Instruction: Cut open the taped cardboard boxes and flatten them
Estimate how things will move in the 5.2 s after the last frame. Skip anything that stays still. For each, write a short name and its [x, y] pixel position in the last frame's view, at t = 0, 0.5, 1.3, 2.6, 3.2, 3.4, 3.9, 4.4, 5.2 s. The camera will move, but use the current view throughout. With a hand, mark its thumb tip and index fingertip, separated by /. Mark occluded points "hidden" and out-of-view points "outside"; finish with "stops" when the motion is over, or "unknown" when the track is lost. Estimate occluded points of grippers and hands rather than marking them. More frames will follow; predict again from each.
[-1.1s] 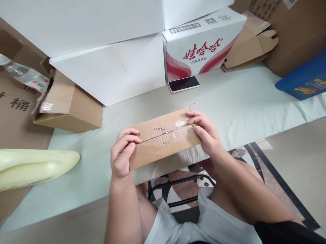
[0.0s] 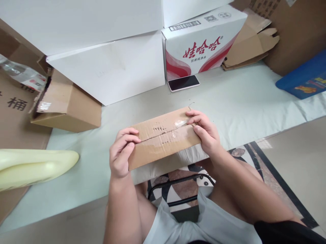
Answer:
small taped brown cardboard box: [164, 138] [163, 137] [164, 137] [164, 137] [164, 137] [163, 137] [164, 139] [163, 139] [147, 124]
left hand: [131, 142]/[139, 143] [131, 143]/[139, 143] [130, 142]/[139, 143] [130, 143]/[139, 144] [130, 143]/[139, 143] [130, 143]/[138, 144] [131, 142]/[138, 145] [130, 142]/[138, 144] [106, 139]/[112, 135]
right hand: [193, 126]/[188, 127] [193, 126]/[188, 127] [194, 126]/[188, 127] [194, 126]/[188, 127] [193, 126]/[188, 127] [193, 126]/[188, 127] [193, 126]/[188, 127] [199, 125]/[188, 124] [191, 122]/[184, 113]

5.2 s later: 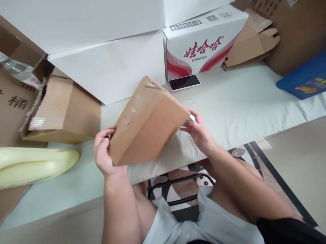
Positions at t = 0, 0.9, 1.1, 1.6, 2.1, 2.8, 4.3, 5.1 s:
small taped brown cardboard box: [148, 123] [149, 124] [143, 127] [139, 127] [141, 128] [144, 128] [145, 129] [152, 128]
left hand: [107, 138]/[113, 134] [152, 154]/[140, 138] [132, 150]/[124, 129] [97, 145]/[114, 125] [104, 146]/[107, 122] [117, 145]/[114, 122] [122, 147]/[122, 124] [135, 148]/[129, 127]
right hand: [192, 121]/[184, 112] [183, 129]/[178, 113] [186, 127]/[177, 117] [173, 147]/[169, 137] [176, 152]/[170, 140] [175, 145]/[174, 144] [175, 146]/[176, 145] [182, 139]/[182, 143]

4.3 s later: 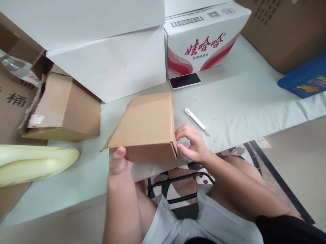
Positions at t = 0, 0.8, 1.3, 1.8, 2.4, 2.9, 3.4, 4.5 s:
small taped brown cardboard box: [146, 127] [152, 126] [150, 125] [149, 128] [151, 128] [152, 130] stops
left hand: [123, 145]/[122, 122] [136, 147]/[129, 125] [132, 148]/[130, 126] [112, 152]/[119, 126] [115, 153]/[121, 124] unknown
right hand: [175, 144]/[176, 144] [182, 138]/[182, 141] [182, 133]/[182, 135] [182, 127]/[179, 120] [182, 133]/[178, 113] [185, 124]/[180, 120] [180, 123]/[182, 122] [178, 127]/[180, 124]

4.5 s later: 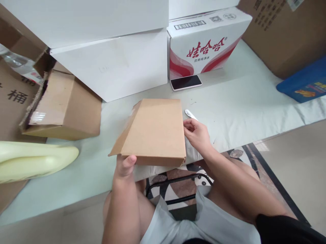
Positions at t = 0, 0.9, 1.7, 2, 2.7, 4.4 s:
small taped brown cardboard box: [153, 131] [153, 134] [154, 132] [154, 131] [160, 128] [156, 132]
left hand: [128, 155]/[130, 138] [124, 156]/[126, 138] [129, 155]/[131, 140] [130, 155]/[131, 137] [142, 152]/[137, 134] [131, 155]/[133, 131]
right hand: [178, 128]/[181, 125] [186, 128]/[187, 126] [181, 127]/[184, 126] [182, 128]/[184, 126] [182, 125]/[182, 126] [186, 125]/[187, 123]

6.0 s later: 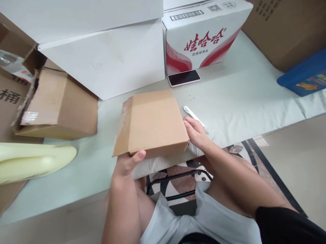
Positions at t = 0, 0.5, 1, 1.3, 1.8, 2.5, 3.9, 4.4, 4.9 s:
small taped brown cardboard box: [151, 124] [148, 118] stops
left hand: [139, 150]/[135, 130] [143, 142]/[133, 122] [146, 142]/[135, 122] [148, 141]/[135, 120] [151, 142]/[139, 123] [148, 141]/[136, 122] [149, 142]/[137, 123] [148, 142]/[139, 125] [146, 141]/[138, 126]

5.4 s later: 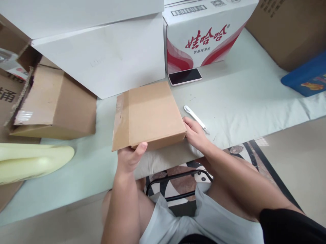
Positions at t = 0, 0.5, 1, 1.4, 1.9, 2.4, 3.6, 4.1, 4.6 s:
small taped brown cardboard box: [148, 117] [140, 116] [144, 116] [147, 118] [145, 119] [140, 120] [136, 121] stops
white utility knife: [196, 119] [196, 119] [196, 119] [196, 119] [196, 119] [190, 111] [182, 133] stops
left hand: [143, 141]/[135, 126] [112, 140]/[120, 118] unknown
right hand: [180, 122]/[183, 130] [174, 132]/[171, 133] [184, 128]/[173, 115] [180, 137]/[174, 109] [183, 129]/[172, 113] [182, 121]/[183, 110] [179, 135]/[176, 138] stops

